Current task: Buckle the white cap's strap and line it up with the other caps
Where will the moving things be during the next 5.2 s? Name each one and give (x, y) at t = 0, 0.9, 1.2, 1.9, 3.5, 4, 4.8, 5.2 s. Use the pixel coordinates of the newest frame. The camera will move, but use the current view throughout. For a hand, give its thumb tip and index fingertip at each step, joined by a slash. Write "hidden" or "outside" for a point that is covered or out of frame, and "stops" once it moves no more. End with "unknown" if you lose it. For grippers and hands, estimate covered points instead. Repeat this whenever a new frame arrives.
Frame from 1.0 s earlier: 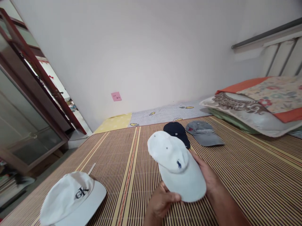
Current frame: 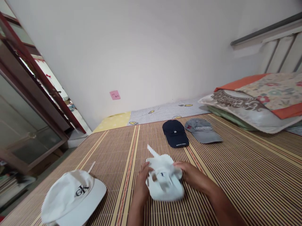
white cap with blue polo logo: (164, 178) (166, 179) (167, 175) (164, 169) (165, 172) (166, 175) (168, 183) (169, 185)
left hand: (153, 174)/(152, 170) (150, 170)/(149, 163) (165, 189)/(167, 187) (176, 193)/(178, 188) (160, 193)/(161, 188) (160, 181)/(157, 181) (154, 180)/(154, 181) (155, 184)/(156, 184)
right hand: (180, 174)/(172, 175) (179, 170)/(174, 160) (179, 170)/(176, 162) (179, 169)/(175, 163) (172, 198)/(167, 196) (179, 193)/(178, 191) (176, 179)/(176, 180) (168, 175)/(171, 179)

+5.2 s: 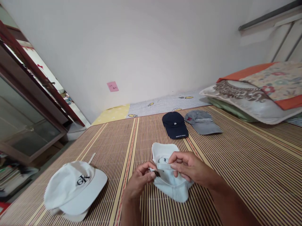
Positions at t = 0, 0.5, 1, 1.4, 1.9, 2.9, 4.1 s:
left hand: (155, 173)/(156, 173) (155, 171)/(157, 173) (155, 170)/(158, 173) (156, 170)/(158, 173) (158, 170)/(160, 174) (162, 169)/(161, 173) (162, 165)/(161, 171)
right hand: (168, 165)/(171, 168) (166, 168)/(168, 172) (167, 168)/(169, 172) (168, 170)/(170, 174) (171, 173)/(171, 178) (168, 169)/(170, 173) (167, 167)/(168, 169)

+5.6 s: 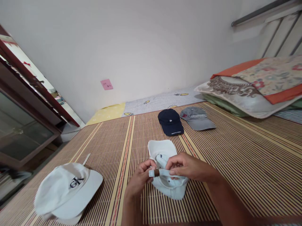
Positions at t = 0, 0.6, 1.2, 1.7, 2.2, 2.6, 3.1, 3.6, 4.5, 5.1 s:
left hand: (156, 166)/(154, 173) (160, 168)/(157, 174) (158, 166)/(156, 173) (158, 164)/(156, 171) (159, 164)/(157, 170) (161, 165)/(157, 169) (160, 164)/(157, 170) (148, 157)/(157, 165) (158, 169)/(154, 172) (163, 178)/(158, 172)
right hand: (170, 175)/(168, 176) (163, 175)/(163, 174) (168, 176)/(168, 178) (166, 172)/(168, 175) (166, 171)/(168, 174) (166, 169)/(168, 173) (164, 166)/(167, 173) (171, 171)/(170, 170) (171, 173)/(170, 170) (167, 177)/(169, 177)

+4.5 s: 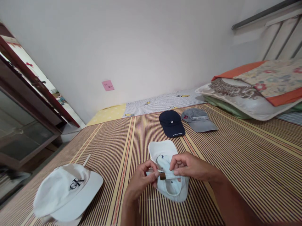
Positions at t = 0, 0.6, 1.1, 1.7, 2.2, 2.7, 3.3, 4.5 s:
left hand: (160, 171)/(156, 174) (165, 180)/(160, 174) (162, 175)/(159, 167) (164, 168)/(162, 175) (157, 161)/(162, 172) (167, 176)/(164, 172) (165, 175)/(161, 176) (159, 171)/(156, 172)
right hand: (173, 175)/(172, 172) (169, 180)/(171, 179) (169, 172)/(172, 172) (168, 174)/(171, 174) (168, 174)/(170, 175) (168, 174)/(169, 175) (167, 173)/(168, 174) (172, 175)/(171, 175)

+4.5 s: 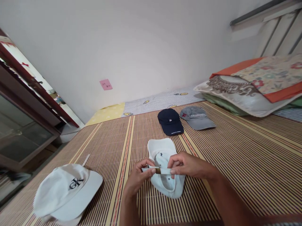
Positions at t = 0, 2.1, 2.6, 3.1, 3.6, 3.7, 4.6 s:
white cap with blue polo logo: (165, 168) (177, 176) (165, 173) (160, 175) (158, 176) (161, 175) (167, 170)
right hand: (169, 173)/(169, 172) (187, 145)/(171, 149) (176, 138)/(164, 138) (173, 139)/(159, 139) (172, 144)/(158, 148) (174, 141)/(161, 144) (179, 137)/(165, 137)

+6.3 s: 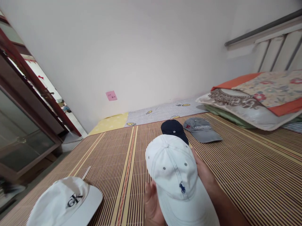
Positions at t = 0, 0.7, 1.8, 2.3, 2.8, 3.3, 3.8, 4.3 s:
white cap with blue polo logo: (177, 180) (185, 174) (174, 167) (184, 172) (163, 164) (150, 153) (150, 132) (150, 137)
left hand: (147, 180)/(156, 173) (171, 188)/(174, 172) (166, 187)/(168, 170) (175, 190)/(178, 169) (153, 176)/(152, 164) (144, 164)/(141, 155) (147, 141)/(144, 136) (143, 141)/(145, 140)
right hand: (188, 146)/(175, 144) (199, 143)/(182, 140) unknown

